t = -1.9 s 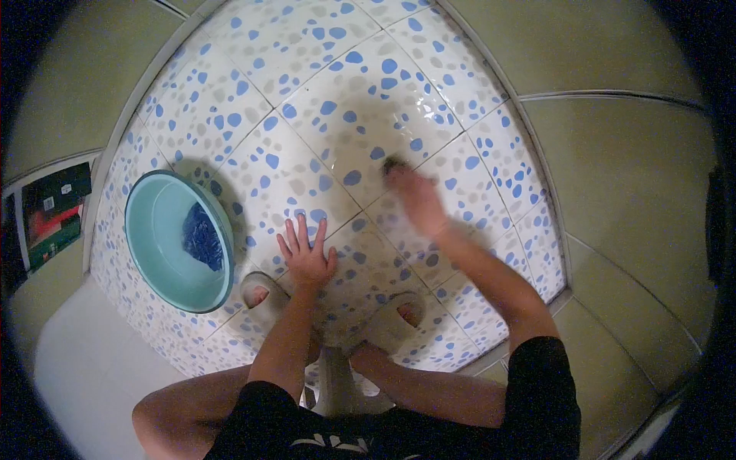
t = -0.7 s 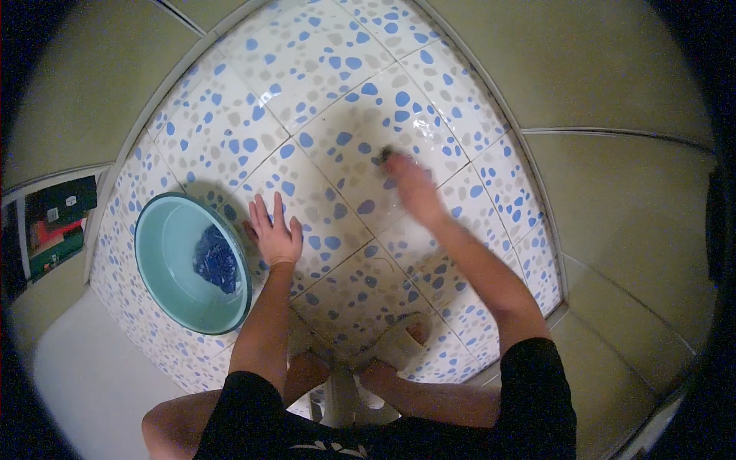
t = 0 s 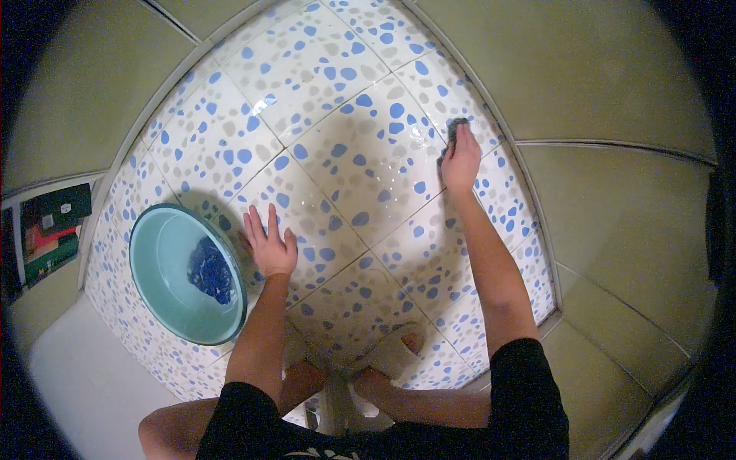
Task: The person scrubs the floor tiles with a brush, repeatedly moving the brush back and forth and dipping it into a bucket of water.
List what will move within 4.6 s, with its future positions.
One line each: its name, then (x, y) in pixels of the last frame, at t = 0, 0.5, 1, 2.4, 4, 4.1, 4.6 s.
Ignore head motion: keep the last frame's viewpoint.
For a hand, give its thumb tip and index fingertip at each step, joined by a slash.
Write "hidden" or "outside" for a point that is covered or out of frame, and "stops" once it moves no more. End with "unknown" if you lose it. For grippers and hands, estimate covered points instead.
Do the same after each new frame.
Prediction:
dark steel wool scrubber: (457, 128) (422, 132) (425, 164) (484, 117) (419, 69) (443, 66) (444, 63)
right hand: (455, 144)/(460, 125) (425, 153)/(420, 134) (433, 187)/(425, 168) (480, 135)/(485, 117) (427, 82)/(421, 63) (439, 82)/(435, 64) (440, 75)/(440, 58)

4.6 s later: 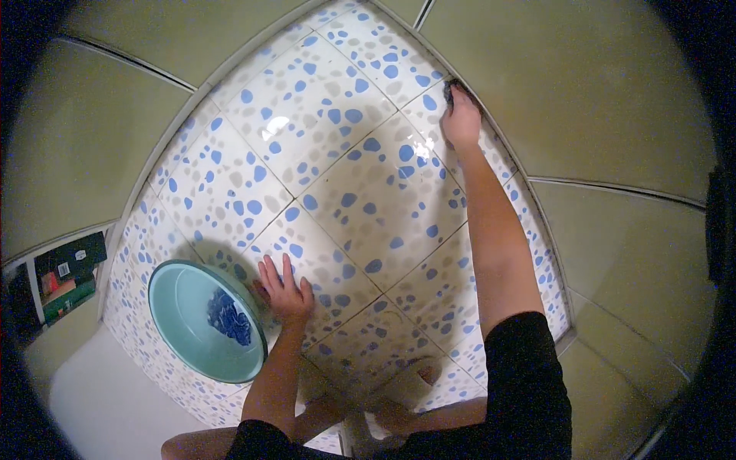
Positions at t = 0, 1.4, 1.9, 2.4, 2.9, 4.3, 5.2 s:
dark steel wool scrubber: (452, 92) (469, 183) (370, 251) (501, 339) (485, 321) (465, 362) (449, 411)
left hand: (301, 277)/(284, 255) (298, 276)/(283, 253) (296, 271)/(281, 248) (327, 290)/(307, 261) (345, 320)/(325, 275) (341, 321)/(323, 276) (338, 318)/(320, 272)
right hand: (449, 105)/(447, 86) (465, 210)/(470, 188) (389, 268)/(382, 247) (495, 352)/(509, 337) (466, 331)/(484, 322) (452, 376)/(467, 366) (443, 407)/(452, 411)

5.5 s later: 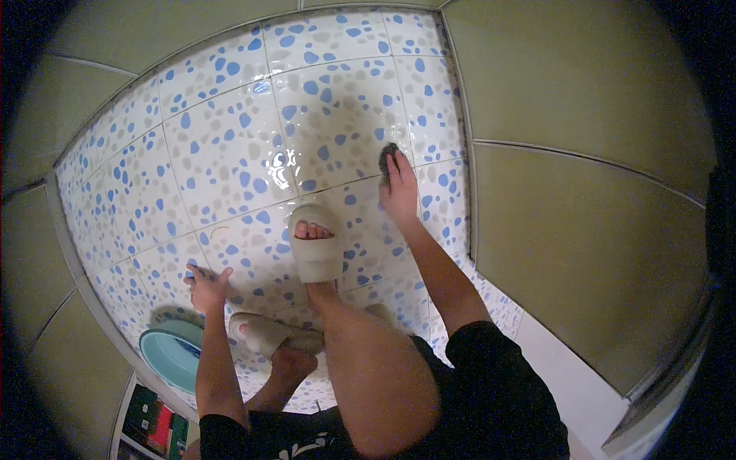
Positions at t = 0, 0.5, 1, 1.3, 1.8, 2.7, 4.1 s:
dark steel wool scrubber: (389, 158) (460, 250) (461, 245) (403, 152) (461, 199) (377, 143) (436, 97)
left hand: (231, 270)/(187, 262) (229, 270)/(185, 262) (228, 270)/(184, 262) (254, 246)/(220, 220) (281, 204)/(262, 158) (277, 207)/(260, 160) (252, 207)/(222, 159)
right hand: (393, 184)/(399, 157) (447, 247)/(464, 241) (449, 241)/(466, 236) (400, 176)/(408, 154) (445, 202)/(460, 190) (389, 167)/(382, 147) (423, 111)/(435, 88)

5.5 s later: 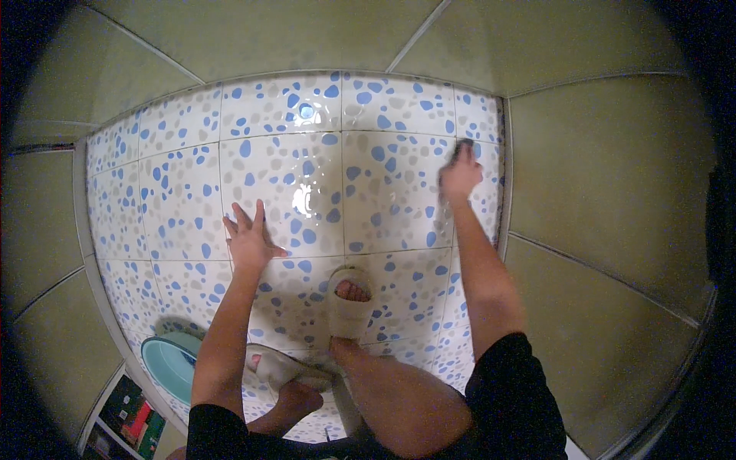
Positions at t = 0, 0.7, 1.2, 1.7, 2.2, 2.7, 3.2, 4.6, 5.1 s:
dark steel wool scrubber: (463, 148) (446, 141) (457, 144) (353, 145) (468, 131) (489, 126) (420, 103) (350, 143) (394, 126)
right hand: (451, 165)/(460, 145) (431, 156)/(442, 135) (446, 160)/(454, 142) (376, 163)/(367, 140) (458, 147)/(466, 128) (478, 136)/(488, 118) (428, 125)/(424, 105) (369, 158)/(355, 143) (399, 147)/(396, 125)

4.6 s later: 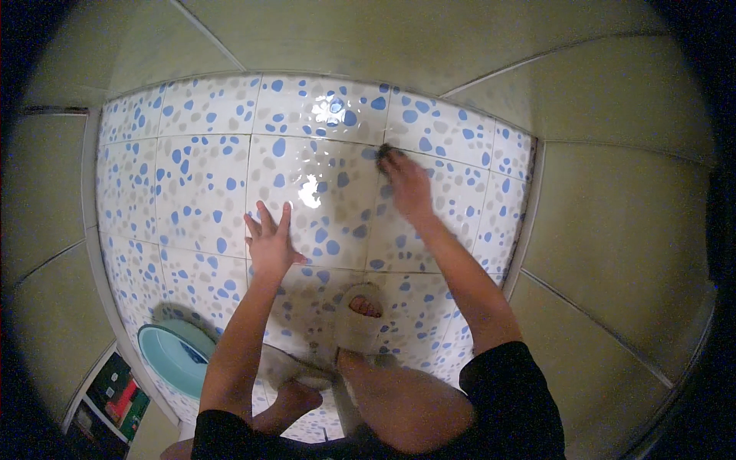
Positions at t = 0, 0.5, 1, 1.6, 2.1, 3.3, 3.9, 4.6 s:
dark steel wool scrubber: (385, 156) (432, 147) (447, 148) (415, 169) (308, 250) (413, 148) (446, 119) (445, 108)
left hand: (301, 262)/(287, 203) (301, 261)/(287, 202) (303, 259)/(291, 201) (268, 267)/(233, 215) (257, 284)/(212, 238) stops
right hand: (402, 175)/(390, 157) (434, 168)/(435, 146) (439, 169)/(442, 144) (407, 195)/(409, 168) (324, 254)/(315, 235) (411, 169)/(413, 151) (431, 137)/(439, 115) (438, 120)/(443, 108)

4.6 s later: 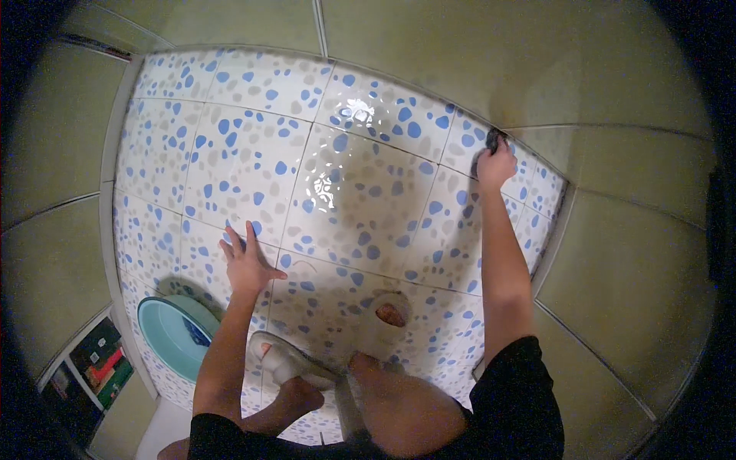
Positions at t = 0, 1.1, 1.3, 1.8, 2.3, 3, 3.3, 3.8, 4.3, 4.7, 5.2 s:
dark steel wool scrubber: (495, 139) (311, 109) (265, 180) (314, 149) (440, 157) (474, 233) (469, 250) (476, 257) (484, 292) (438, 254) (471, 315)
left hand: (281, 278)/(247, 222) (284, 279)/(247, 221) (282, 279)/(246, 221) (283, 277)/(248, 221) (281, 275)/(248, 218) (295, 309)/(250, 272) (281, 305)/(250, 266) (275, 310)/(244, 278) (271, 308)/(231, 266) (270, 305)/(231, 262) (275, 304)/(233, 260)
right hand: (486, 148)/(492, 139) (327, 121)/(316, 109) (289, 171)/(275, 161) (328, 166)/(320, 151) (436, 182)/(439, 156) (461, 249)/(471, 230) (457, 268)/(473, 248) (468, 275)/(481, 255) (469, 304)/(488, 289) (425, 273)/(439, 254) (459, 323)/(476, 311)

